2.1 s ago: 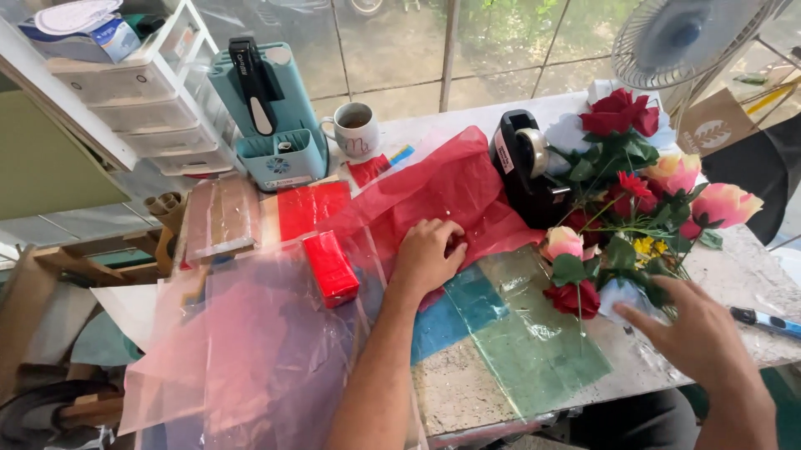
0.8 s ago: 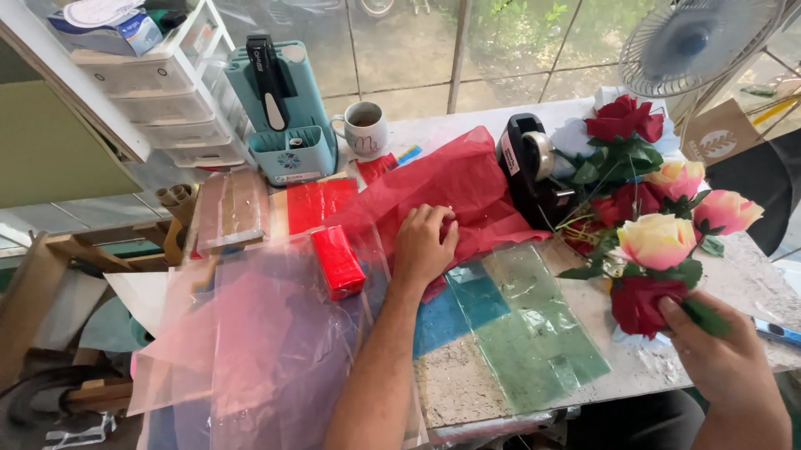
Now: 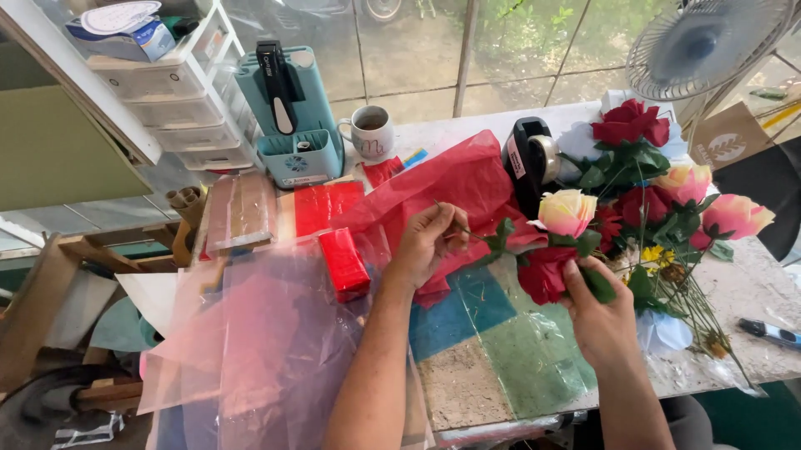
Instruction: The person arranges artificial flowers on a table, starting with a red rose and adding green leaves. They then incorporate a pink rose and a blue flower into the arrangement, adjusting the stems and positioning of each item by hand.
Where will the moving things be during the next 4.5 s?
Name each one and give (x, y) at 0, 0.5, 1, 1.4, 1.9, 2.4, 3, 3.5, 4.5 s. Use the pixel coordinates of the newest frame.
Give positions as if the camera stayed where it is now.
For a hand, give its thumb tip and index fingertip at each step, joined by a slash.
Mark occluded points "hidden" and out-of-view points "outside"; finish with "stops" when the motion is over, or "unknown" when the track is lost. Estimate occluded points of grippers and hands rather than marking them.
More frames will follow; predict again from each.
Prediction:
small pink and cream rose: (566, 212) (534, 216) (490, 244) (491, 244) (468, 200) (438, 199) (426, 212) (428, 205) (432, 219)
dark red rose: (546, 273) (478, 180) (433, 186) stops
light blue rose: (663, 333) (663, 333) (645, 332) (682, 324) (496, 314) (439, 318) stops
large red rose: (630, 125) (630, 125) (630, 125) (630, 125) (630, 125) (639, 122) (513, 186) (457, 244) (457, 244)
red rose with leaves: (642, 205) (642, 205) (642, 205) (642, 205) (642, 205) (642, 205) (642, 205) (642, 205) (477, 247)
left hand: (449, 209)/(462, 219) (425, 201)/(435, 195) (478, 246)/(449, 251) (473, 288)/(461, 253) (455, 233)/(450, 227) (430, 230)/(415, 216) (426, 242)/(405, 234) (434, 228)/(397, 211) (455, 207)/(448, 205)
right hand: (568, 264)/(564, 263) (517, 281)/(510, 256) (638, 299)/(673, 280) (675, 323)/(690, 326) (517, 327)/(521, 298) (649, 190)/(652, 192) (515, 275)/(512, 266) (633, 231)/(685, 204) (482, 285)/(489, 274)

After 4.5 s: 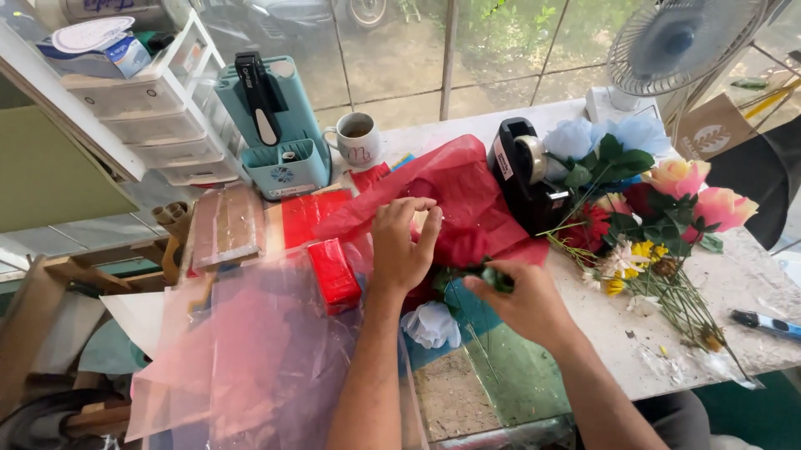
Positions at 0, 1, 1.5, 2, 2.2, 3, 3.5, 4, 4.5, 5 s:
red rose with leaves: (466, 250) (505, 264) stops
deep red rose: hidden hidden (622, 293) (600, 269) (594, 267) (456, 199) (458, 226) stops
large pink and yellow rose: (676, 176) (679, 166) (598, 197) (582, 218) (583, 215) (589, 239) (589, 239) (589, 239) (587, 241) (483, 231)
small red daisy sprig: (586, 226) (586, 226) (586, 226) (586, 226) (586, 226) (586, 226) (598, 362) (724, 302) (721, 302) (717, 303)
left hand: (441, 210)/(435, 208) (440, 217)/(430, 205) (442, 219)/(431, 207) (445, 223)/(434, 212) (444, 224)/(434, 213) (408, 223)/(410, 207) (420, 211)/(414, 203) (426, 217)/(420, 206) (428, 219)/(422, 207) (429, 214)/(425, 211)
right hand: (473, 288)/(480, 276) (684, 239)/(655, 214) (662, 246)/(637, 219) (660, 233)/(644, 203) (666, 235)/(648, 205) (552, 261)/(537, 250) (586, 331)/(585, 327) (731, 269)/(732, 258) (655, 255)/(631, 223) (526, 302)/(520, 279)

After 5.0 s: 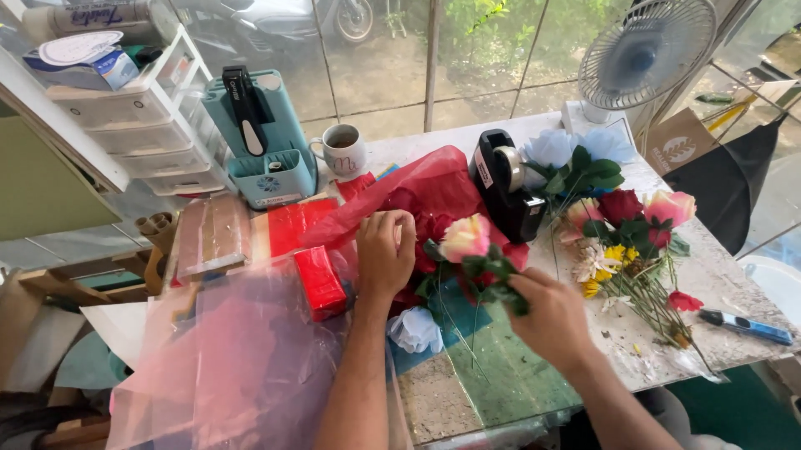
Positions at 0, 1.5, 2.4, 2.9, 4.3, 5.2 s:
large pink and yellow rose: (466, 238) (444, 279) stops
light blue flower bunch: (548, 149) (436, 200) (433, 199) (430, 195) (422, 198) (422, 198)
blue and white rose bunch: (606, 144) (549, 165) (527, 162) (442, 225) stops
left hand: (414, 223)/(410, 221) (411, 222)/(403, 201) (419, 230)/(406, 200) (450, 252)/(429, 209) (447, 248)/(412, 198) (442, 244)/(410, 197)
right hand: (510, 306)/(503, 285) (555, 246)/(558, 219) (551, 248)/(547, 228) (497, 286)/(491, 257) (714, 266)/(715, 245) (760, 231)/(769, 228)

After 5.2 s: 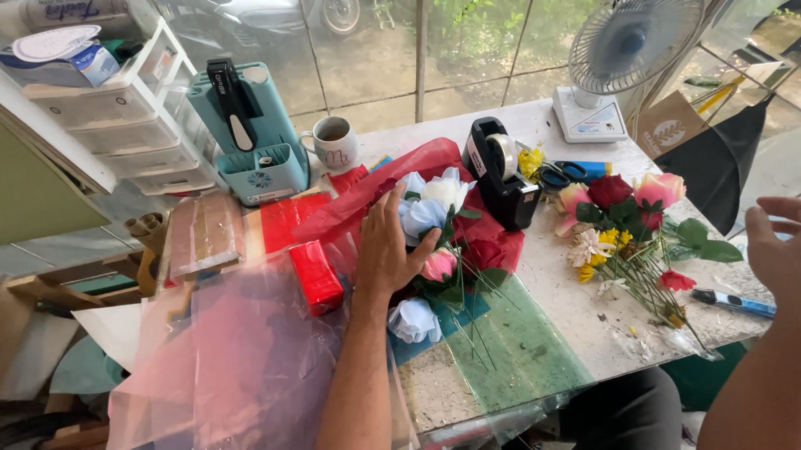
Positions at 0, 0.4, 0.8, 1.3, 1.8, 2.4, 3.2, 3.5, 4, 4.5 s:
small red daisy sprig: (676, 281) (676, 281) (674, 284) (708, 238) (488, 261) (471, 187) hidden hidden hidden hidden
blue and white rose bunch: (433, 206) (431, 207) (431, 205) (435, 210) (450, 204) stops
green leaf sprig: (701, 243) (691, 241) (663, 258) (707, 195) (480, 231) (493, 187) (500, 225) (485, 231) (480, 228) (479, 227)
left hand: (437, 230)/(402, 184) (435, 230)/(402, 184) (435, 230)/(403, 184) (440, 235)/(419, 198) (448, 227)/(447, 203) (440, 219)/(435, 214) (448, 239)/(448, 228) (458, 232)/(451, 229) (453, 225)/(452, 225) (451, 224)/(453, 221)
right hand: (747, 209)/(756, 205) (710, 251)/(698, 233) (668, 255)/(674, 272) (726, 206)/(712, 220) (474, 240)/(473, 239) (502, 186)/(496, 168) (497, 220)/(494, 215) (478, 228)/(470, 227) stops

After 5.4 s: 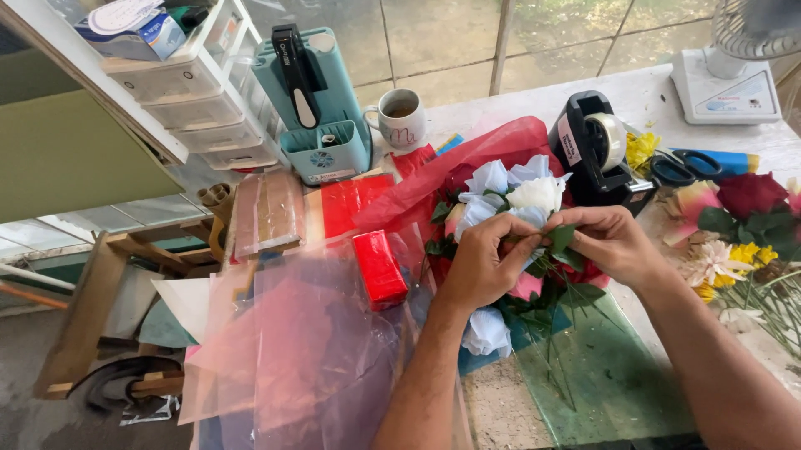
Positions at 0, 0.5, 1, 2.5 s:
blue and white rose bunch: (534, 200) (534, 200) (534, 200) (545, 231)
green leaf sprig: (558, 243) (538, 206) (555, 226) hidden
left hand: (540, 240)/(539, 243) (511, 218)/(520, 223) (527, 233)/(527, 223) (490, 217)/(496, 214)
right hand: (562, 234)/(546, 228) (600, 204)/(559, 194) (558, 227)/(554, 213) (534, 290)/(557, 227)

